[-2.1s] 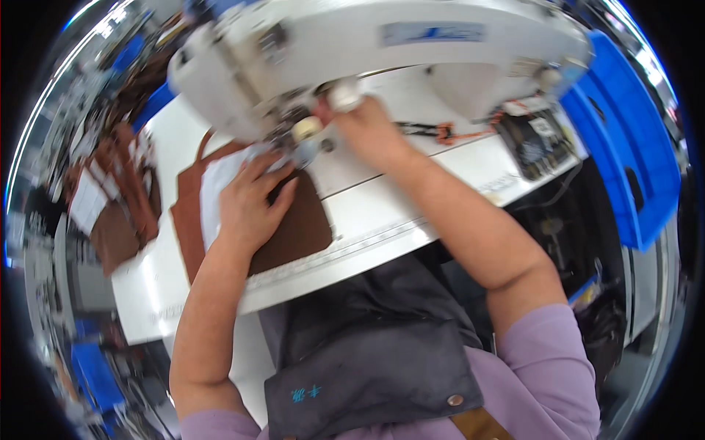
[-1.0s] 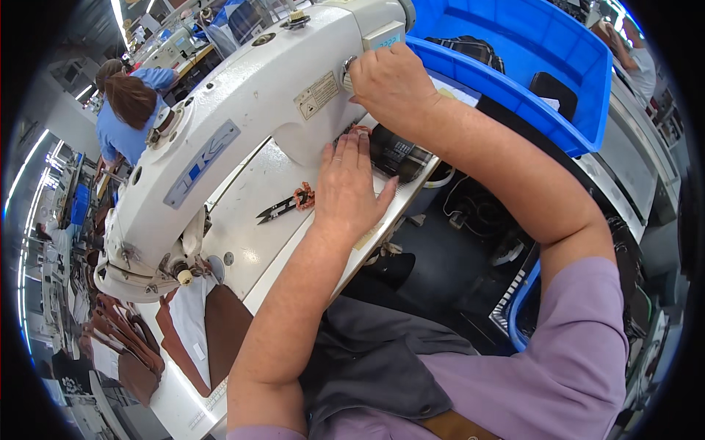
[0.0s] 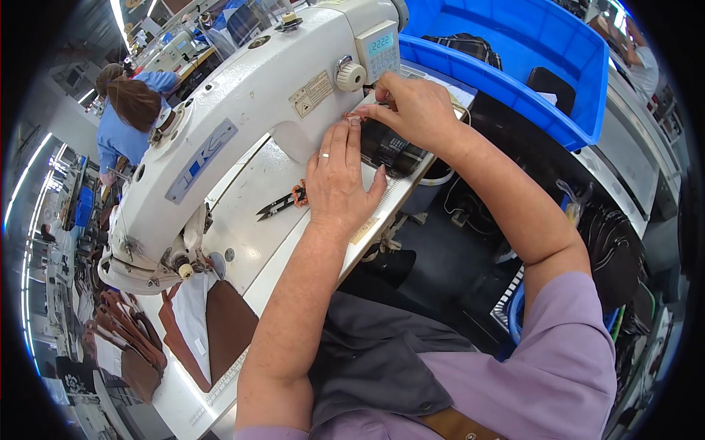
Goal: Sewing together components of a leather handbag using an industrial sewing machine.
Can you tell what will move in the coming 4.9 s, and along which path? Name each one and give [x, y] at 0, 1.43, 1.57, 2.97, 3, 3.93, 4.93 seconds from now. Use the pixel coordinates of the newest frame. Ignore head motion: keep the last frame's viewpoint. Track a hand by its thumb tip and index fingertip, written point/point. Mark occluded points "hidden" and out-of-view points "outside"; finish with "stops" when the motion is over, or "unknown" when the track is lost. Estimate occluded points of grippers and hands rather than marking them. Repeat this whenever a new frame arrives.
cream ribbed stitch-length dial: [350, 76] [331, 71] [334, 70] [351, 77] stops
left hand: [376, 172]/[354, 126] [361, 171]/[353, 133] [364, 170]/[355, 134] [241, 304]/[223, 279] stops
right hand: [359, 114]/[383, 97] [348, 98]/[351, 88] [357, 94]/[353, 88] [229, 257]/[235, 246] [229, 260]/[234, 249] [202, 230]/[223, 240] [211, 221]/[212, 233]

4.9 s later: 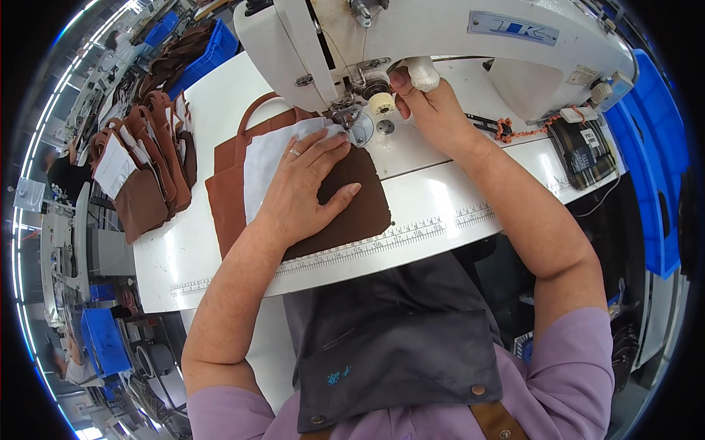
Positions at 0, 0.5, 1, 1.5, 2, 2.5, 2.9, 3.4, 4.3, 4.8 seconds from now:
brown leather handbag piece with white lining: [295, 185] [310, 188] [312, 185] [311, 187] [312, 189] [293, 188] [291, 181] [293, 179] [294, 187] [303, 194]
left hand: [354, 188]/[345, 148] [342, 189]/[342, 147] [330, 184]/[334, 146] [329, 181]/[332, 145] [332, 181]/[332, 144] [348, 185]/[343, 145] [357, 187]/[346, 148] [371, 230]/[352, 170] [354, 236]/[354, 227] [311, 157]/[308, 148]
right hand: [393, 80]/[375, 92] [453, 113]/[454, 110] [582, 104]/[600, 92] [580, 102]/[596, 87] [593, 114]/[600, 100] [402, 157]/[389, 144] [379, 154]/[366, 146] [381, 152]/[363, 146] [381, 163]/[362, 145] [382, 161]/[365, 143]

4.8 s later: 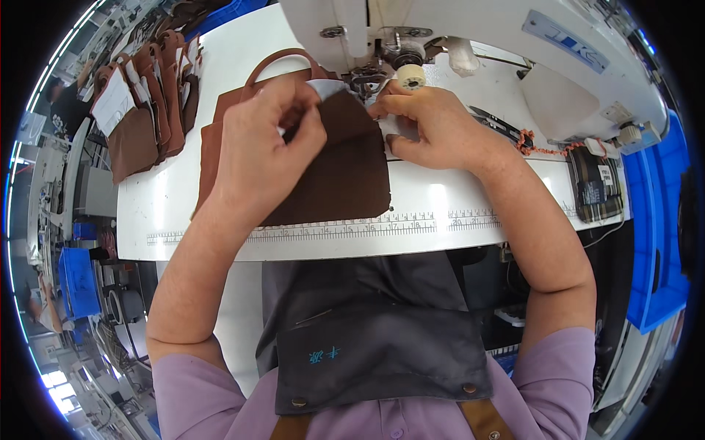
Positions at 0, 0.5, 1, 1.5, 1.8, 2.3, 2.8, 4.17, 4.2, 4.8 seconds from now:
brown leather handbag piece with white lining: [303, 156] [302, 155] [300, 156] [301, 154] [298, 151] [295, 150] [293, 135] [287, 115] [287, 113] [278, 103]
left hand: [319, 120]/[318, 110] [311, 79]/[309, 73] [350, 133]/[340, 94] [339, 135]/[348, 121] [343, 137]/[354, 126] [347, 170]/[361, 136] [347, 146]/[357, 119] [331, 135]/[362, 111] [330, 133]/[361, 111] [359, 132]/[363, 117]
right hand: [393, 141]/[378, 120] [373, 120]/[375, 108] [373, 116]/[367, 108] [377, 117]/[369, 109] [384, 129]/[375, 120] [390, 136]/[380, 126] [388, 124]/[379, 113] [392, 109]/[395, 102] [392, 109]/[395, 102] [392, 113]/[386, 99]

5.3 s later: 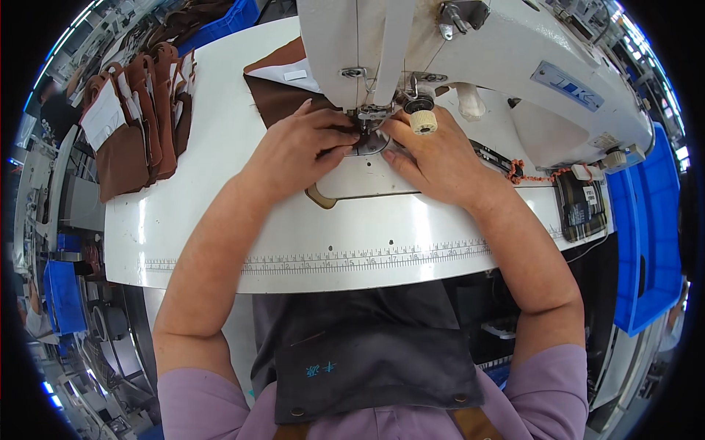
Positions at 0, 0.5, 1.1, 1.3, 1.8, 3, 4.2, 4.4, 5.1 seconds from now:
brown leather handbag piece with white lining: [289, 90] [290, 90] [288, 87] [288, 85] [294, 75] [303, 269] [335, 310] [336, 303] [337, 311]
left hand: [339, 154]/[353, 136] [331, 142]/[354, 134] [331, 139]/[354, 131] [332, 139]/[354, 131] [344, 126]/[334, 97] [287, 339]/[282, 318] [340, 210]/[333, 195] [336, 221]/[328, 204] [320, 233]/[311, 225]
right hand: [392, 152]/[393, 134] [387, 158]/[376, 139] [426, 92]/[418, 107] [427, 97]/[416, 113] [405, 119]/[401, 133] [345, 183]/[340, 152] [364, 271]/[356, 283] [372, 288]/[365, 299] [344, 230]/[343, 219]

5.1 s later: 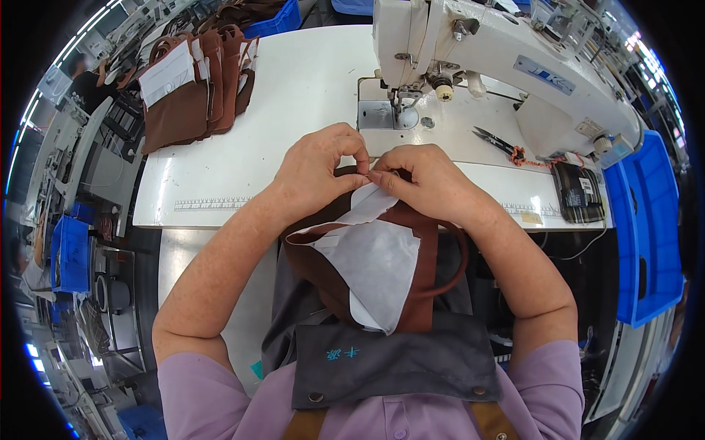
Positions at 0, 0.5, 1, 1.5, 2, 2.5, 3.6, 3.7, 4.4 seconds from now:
brown leather handbag piece with white lining: [366, 253] [361, 262] [368, 249] [369, 261] [379, 260] [375, 258] [392, 216] [393, 213] [402, 196]
left hand: [360, 182]/[355, 171] [358, 192]/[349, 192] [368, 192]/[353, 188] [372, 205]/[356, 195] [378, 212]/[358, 196] [378, 204]/[371, 195] [402, 146]/[397, 131] [401, 144]/[396, 128] [404, 164]/[403, 137]
right hand: [380, 179]/[379, 174] [379, 193]/[386, 195] [398, 191]/[403, 192] [400, 201]/[411, 205] [402, 210]/[414, 210] [402, 200]/[416, 204] [422, 145]/[425, 142] [422, 146]/[425, 142] [420, 134]/[423, 128]

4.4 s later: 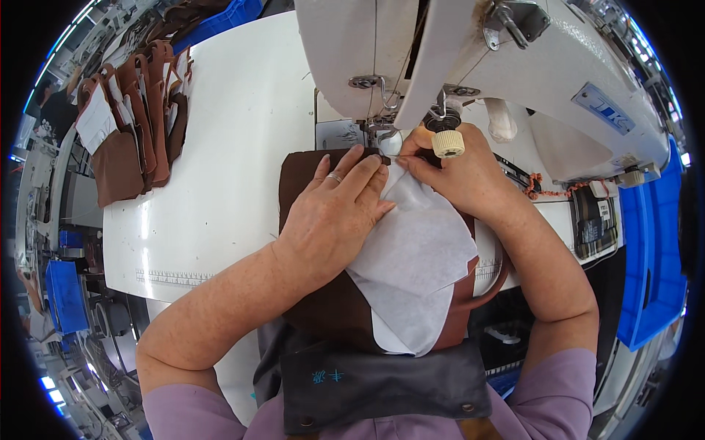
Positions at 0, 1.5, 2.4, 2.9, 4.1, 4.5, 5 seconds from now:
brown leather handbag piece with white lining: [383, 251] [376, 240] [366, 236] [290, 183] [290, 179] [291, 177] [290, 166]
left hand: [385, 208]/[382, 169] [377, 186]/[378, 154] [369, 183]/[372, 153] [361, 214]/[356, 166] [344, 198]/[364, 159] [347, 196]/[364, 159] [344, 182]/[359, 149]
right hand: [405, 162]/[410, 151] [405, 147]/[410, 139] [401, 144]/[412, 139] [386, 192]/[379, 175] [397, 202]/[384, 160] [397, 197]/[387, 159] [390, 186]/[386, 151]

